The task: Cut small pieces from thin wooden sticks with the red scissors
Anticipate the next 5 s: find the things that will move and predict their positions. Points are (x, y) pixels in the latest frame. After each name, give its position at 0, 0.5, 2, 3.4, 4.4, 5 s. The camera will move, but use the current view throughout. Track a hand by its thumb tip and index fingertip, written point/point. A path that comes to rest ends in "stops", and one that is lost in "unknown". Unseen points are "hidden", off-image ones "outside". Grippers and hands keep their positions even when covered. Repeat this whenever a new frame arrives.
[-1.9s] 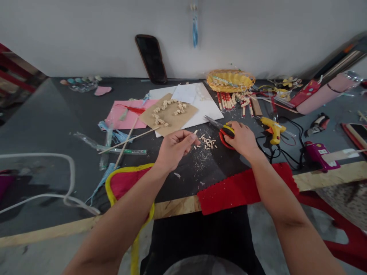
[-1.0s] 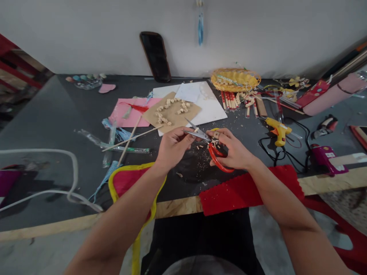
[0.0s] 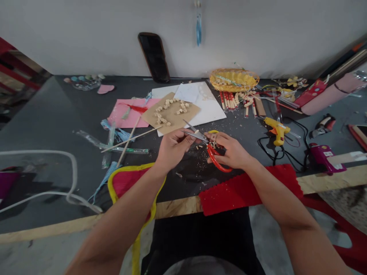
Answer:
left hand: (197, 136)/(198, 139) (199, 139)/(197, 140) (199, 137)/(197, 137) (199, 141)/(194, 142) stops
right hand: (207, 162)/(203, 134) (208, 163)/(203, 136) (207, 162)/(204, 133) (208, 162)/(202, 135) (205, 164)/(210, 142) (206, 162)/(212, 144)

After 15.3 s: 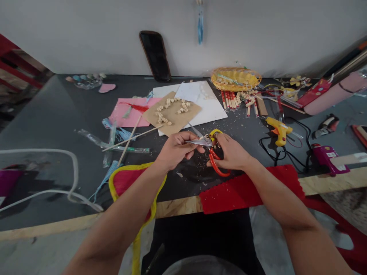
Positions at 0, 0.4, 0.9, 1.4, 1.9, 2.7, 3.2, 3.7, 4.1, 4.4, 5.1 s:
scissors with red and yellow handles: (210, 144) (209, 144) (209, 143) (209, 144) (210, 147) (210, 144) (210, 145) (210, 147) (210, 147) (212, 142) (224, 127)
right hand: (207, 162)/(213, 145) (206, 159)/(215, 147) (207, 161)/(213, 143) (205, 160)/(214, 147) (206, 163)/(215, 152) (207, 164)/(212, 145) (207, 160)/(216, 149) (208, 163)/(216, 151) (208, 165)/(215, 151) (210, 160)/(214, 140) (222, 140)/(231, 126)

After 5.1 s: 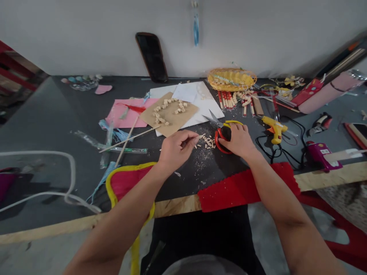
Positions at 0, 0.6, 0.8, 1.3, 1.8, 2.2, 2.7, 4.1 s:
scissors with red and yellow handles: (221, 127) (219, 129) (221, 128) (221, 128) (221, 128) (221, 128) (221, 128) (208, 137)
left hand: (197, 139)/(199, 138) (199, 142)/(202, 141) (201, 143)/(204, 144) (204, 147)/(206, 149) (199, 144)/(202, 146) (200, 144)/(203, 145) (206, 143)/(205, 144) (190, 132)/(184, 127)
right hand: (220, 139)/(228, 126) (221, 133)/(220, 127) (210, 145)/(208, 142) (209, 145)/(209, 148) (211, 140)/(211, 141) (211, 142)/(208, 144) (211, 144)/(209, 144) (210, 149)/(211, 127)

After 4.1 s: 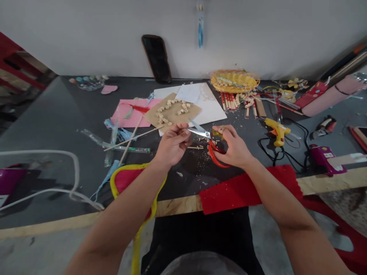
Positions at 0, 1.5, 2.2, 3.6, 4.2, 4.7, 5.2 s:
scissors with red and yellow handles: (210, 138) (209, 141) (210, 140) (223, 127) stops
thin wooden stick: (192, 147) (192, 147) (192, 147) (182, 144) (177, 144) (176, 147) (176, 149)
left hand: (192, 133)/(187, 128) (194, 135)/(186, 131) (195, 134)/(184, 131) (195, 142)/(196, 144) (192, 139)/(193, 141) (191, 143)/(192, 145) (192, 146)/(193, 148)
right hand: (212, 150)/(213, 128) (212, 153)/(209, 132) (212, 149)/(212, 133) (220, 139)/(213, 134) (223, 139)/(217, 142) (215, 142)/(212, 142) (212, 144)/(211, 143)

